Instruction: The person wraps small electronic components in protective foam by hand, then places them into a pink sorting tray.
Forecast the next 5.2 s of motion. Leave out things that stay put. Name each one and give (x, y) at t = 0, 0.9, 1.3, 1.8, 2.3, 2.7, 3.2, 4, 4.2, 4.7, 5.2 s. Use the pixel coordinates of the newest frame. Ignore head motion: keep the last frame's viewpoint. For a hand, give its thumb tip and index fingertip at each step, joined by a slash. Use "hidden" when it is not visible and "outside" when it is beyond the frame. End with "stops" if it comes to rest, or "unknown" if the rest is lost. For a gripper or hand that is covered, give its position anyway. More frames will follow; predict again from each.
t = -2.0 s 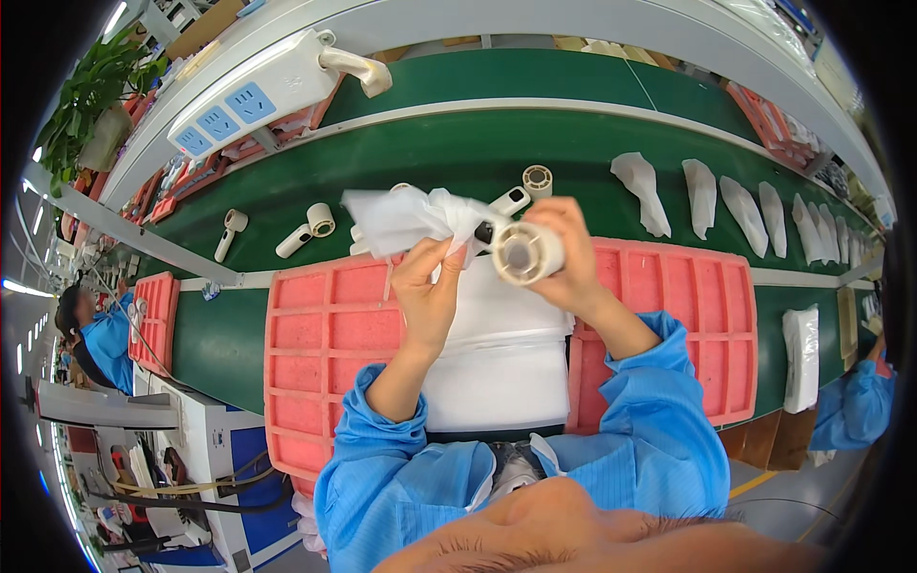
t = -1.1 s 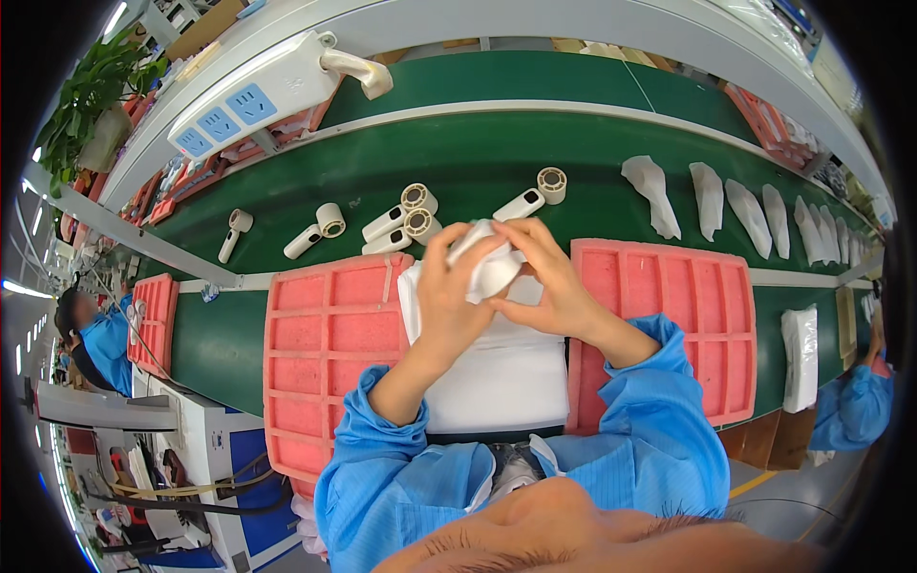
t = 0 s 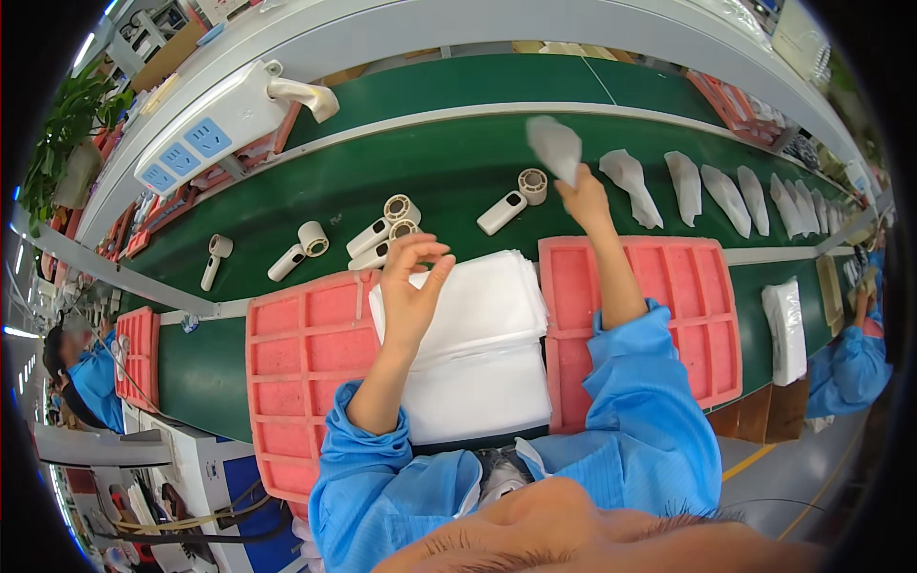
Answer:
white handheld fan: (514, 201) (486, 242) (478, 265) stops
white foam sleeve: (555, 148) (670, 190) stops
left hand: (443, 259)/(438, 253) (482, 283)/(455, 235) (486, 311)/(470, 265) (483, 311)/(470, 270) (477, 306)/(468, 258) (475, 305)/(466, 259) (479, 303)/(470, 275) stops
right hand: (551, 193)/(563, 182) (493, 244)/(499, 200) (474, 267)/(469, 222) (477, 252)/(469, 226) (481, 257)/(464, 226) (480, 262)/(459, 229) (496, 229)/(463, 225) (494, 269)/(465, 226) stops

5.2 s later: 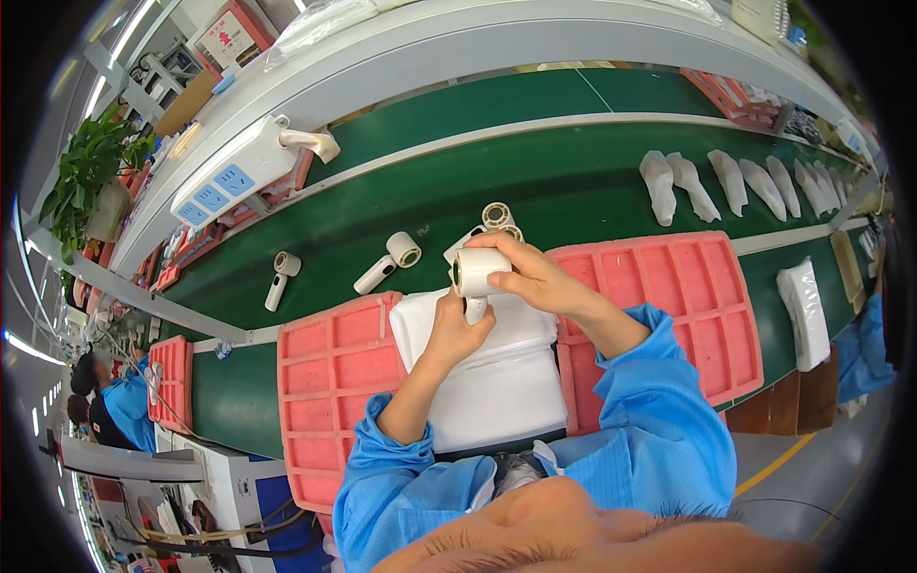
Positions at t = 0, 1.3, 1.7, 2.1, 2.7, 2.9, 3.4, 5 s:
white handheld fan: (480, 281) (304, 335) (302, 363) (302, 390) stops
white handheld fan: hidden (511, 248) (526, 246) (514, 231) (546, 216) (510, 250) (458, 276) (464, 257)
white foam sleeve: hidden hidden hidden (484, 304) (485, 290) (452, 287) (403, 269) (249, 366)
left hand: (489, 311)/(483, 287) (320, 357)/(306, 344) (310, 372)/(287, 360) (517, 305)/(506, 295) (487, 286)/(484, 292) (464, 279)/(464, 280) (439, 273)/(447, 272) (434, 268)/(422, 270)
right hand: (494, 278)/(468, 246) (535, 250)/(527, 223) (545, 248)/(535, 225) (523, 234)/(529, 206) (572, 229)/(564, 178) (548, 263)/(533, 207) (487, 297)/(462, 253) (494, 293)/(487, 265)

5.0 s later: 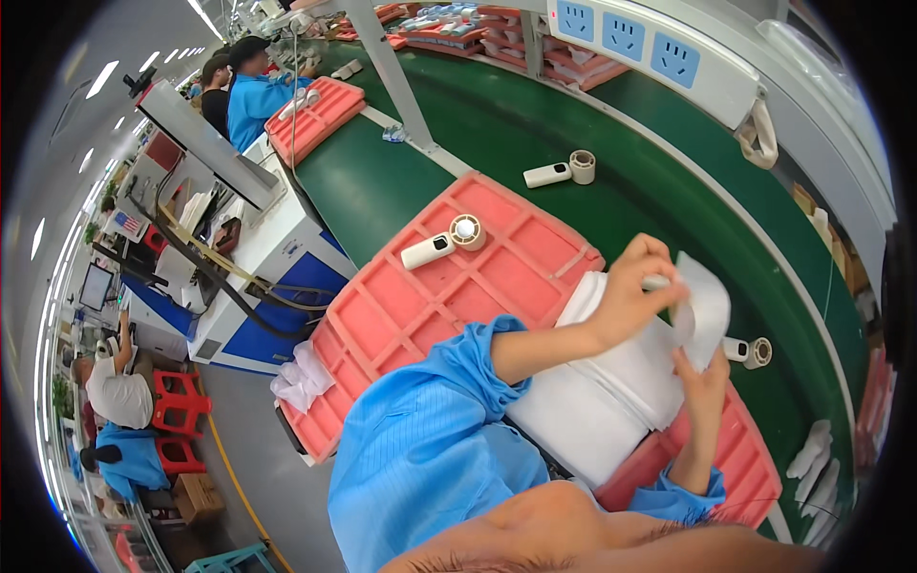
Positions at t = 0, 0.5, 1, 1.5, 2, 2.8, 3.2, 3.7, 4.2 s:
white handheld fan: (699, 312) (779, 352) hidden hidden hidden hidden hidden hidden hidden
white handheld fan: (745, 351) (745, 351) (771, 354) (870, 402) (725, 367) (728, 349) (713, 349) (711, 347) (674, 282)
white handheld fan: (674, 265) (674, 265) (674, 265) (674, 265) (674, 265) (674, 265) (674, 265) (674, 265) (707, 322)
white foam sleeve: (699, 308) (789, 351) (817, 419) stops
white foam sleeve: hidden hidden (659, 368) (659, 344) hidden hidden hidden hidden hidden
left hand: (681, 297)/(671, 286) (669, 367)/(670, 354) (663, 369)/(665, 360) (670, 334)/(668, 328) (670, 341)/(687, 315) (667, 327)/(677, 311) (658, 324)/(673, 307) (662, 326)/(676, 309) (663, 312)/(659, 290)
right hand: (675, 354)/(691, 328) (762, 373)/(775, 371) (739, 355)/(759, 332) (761, 367)/(795, 345) (669, 361)/(707, 322) (721, 334)/(705, 302) (692, 345)/(703, 307) (692, 355)/(706, 307) (714, 348)/(723, 307)

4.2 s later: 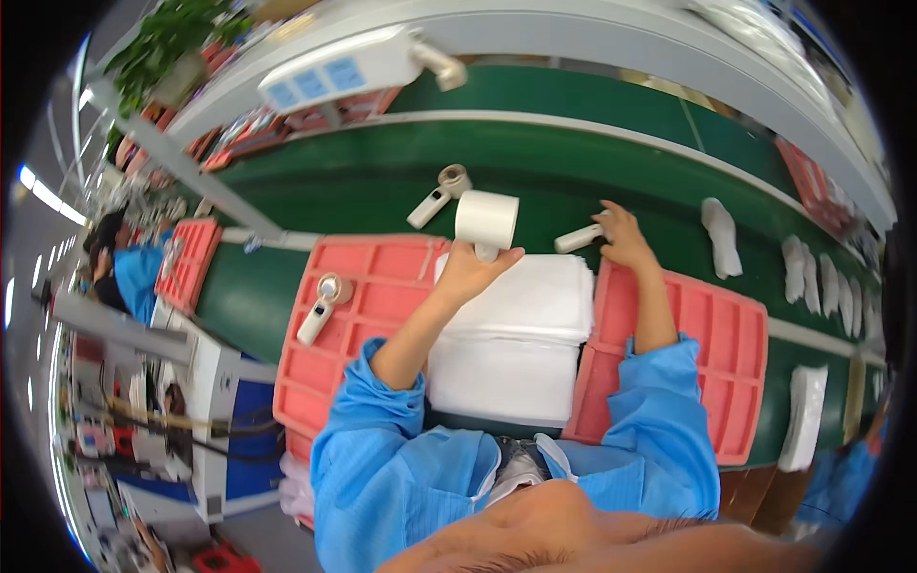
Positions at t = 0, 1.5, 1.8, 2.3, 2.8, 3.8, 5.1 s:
white handheld fan: (486, 226) (334, 330) stops
white handheld fan: (589, 233) (605, 234) (593, 231) (616, 234) (561, 250) (537, 241) (533, 213)
white foam sleeve: hidden (556, 300) (557, 288) (543, 277) (484, 224) (530, 216) (535, 212)
left hand: (519, 253)/(507, 238) (569, 291)/(557, 283) (554, 292)/(553, 285) (529, 266)/(538, 259) (521, 236)/(521, 235) (551, 280)/(555, 269) (521, 241)/(509, 223)
right hand: (610, 249)/(595, 212) (624, 204)/(617, 222) (596, 243)/(594, 213) (642, 261)/(642, 209) (583, 281)/(573, 239) (542, 263)/(548, 206) (551, 246)/(563, 230)

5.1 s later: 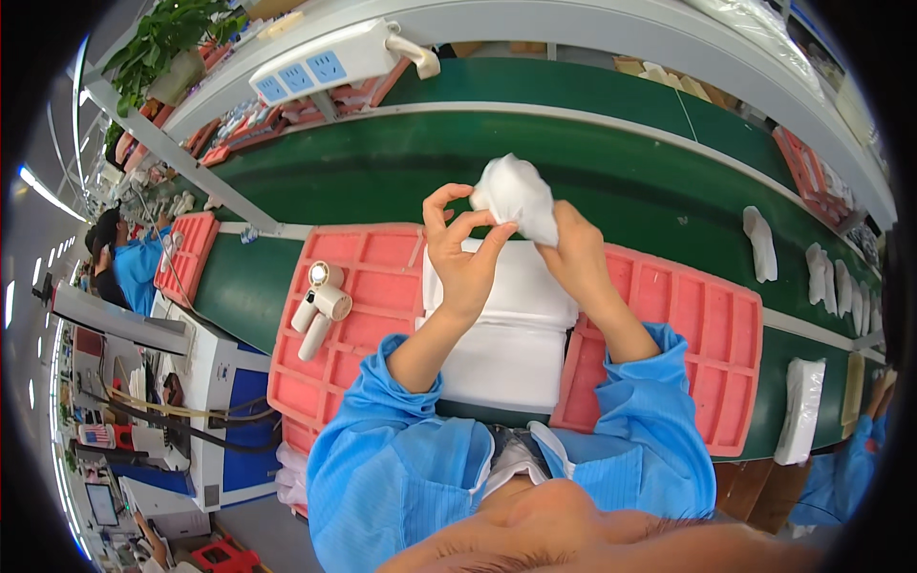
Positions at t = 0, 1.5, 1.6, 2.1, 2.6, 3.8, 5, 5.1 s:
white handheld fan: hidden (574, 195) (592, 190) (578, 211) (548, 229) (449, 442) (578, 153) (592, 138)
white foam sleeve: (516, 198) (667, 211) stops
white foam sleeve: hidden (539, 281) (537, 276) (518, 243) (468, 228) (363, 542) (537, 180) (565, 147)
left hand: (503, 227)/(490, 209) (537, 285)/(532, 281) (532, 278)/(526, 276) (515, 246)/(511, 244) (499, 250)/(495, 236) (473, 433)/(450, 412) (330, 340)/(299, 312) (336, 341)/(310, 310)
right hand: (537, 234)/(548, 218) (570, 216)/(582, 168) (588, 212)/(608, 162) (589, 232)/(605, 177) (550, 250)/(567, 201) (485, 473)/(476, 408) (585, 189)/(593, 182) (595, 169)/(609, 161)

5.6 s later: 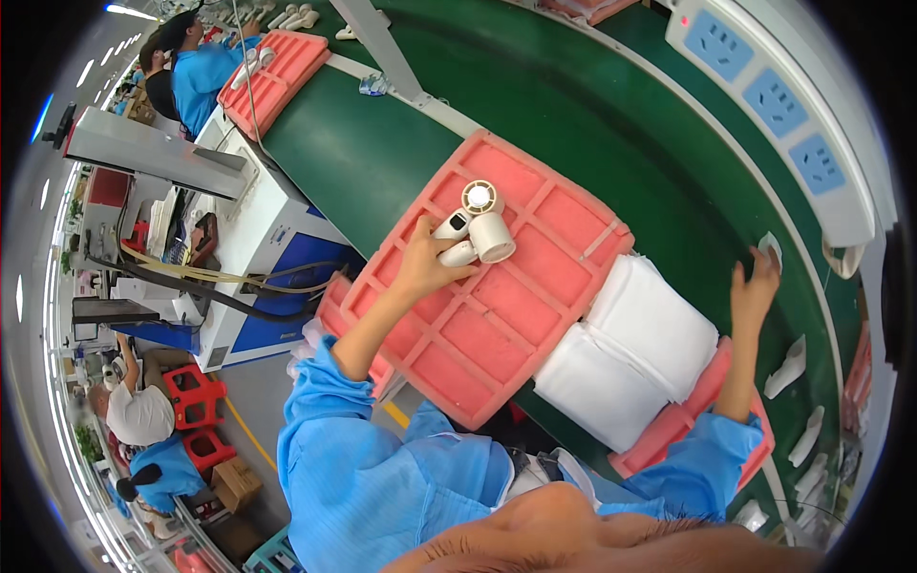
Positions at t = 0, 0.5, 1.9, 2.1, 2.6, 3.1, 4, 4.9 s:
white handheld fan: (466, 211) (418, 236) (202, 77) (202, 78) (207, 84) (220, 64) (197, 87) (203, 14)
white handheld fan: (480, 244) (368, 213) (214, 86) (214, 86) (218, 74) (231, 66) (218, 72) (207, 18)
left hand: (471, 274)/(461, 245) (403, 234)/(392, 232) (231, 78)/(222, 84) (230, 83)/(220, 88) (233, 81)/(221, 92) (243, 75)/(231, 78) (236, 75)/(222, 90) (290, 26)/(281, 9)
right hand: (744, 263)/(755, 247) (481, 253)/(472, 212) (376, 156)/(377, 135) (372, 162)/(371, 141) (373, 166)/(373, 143) stops

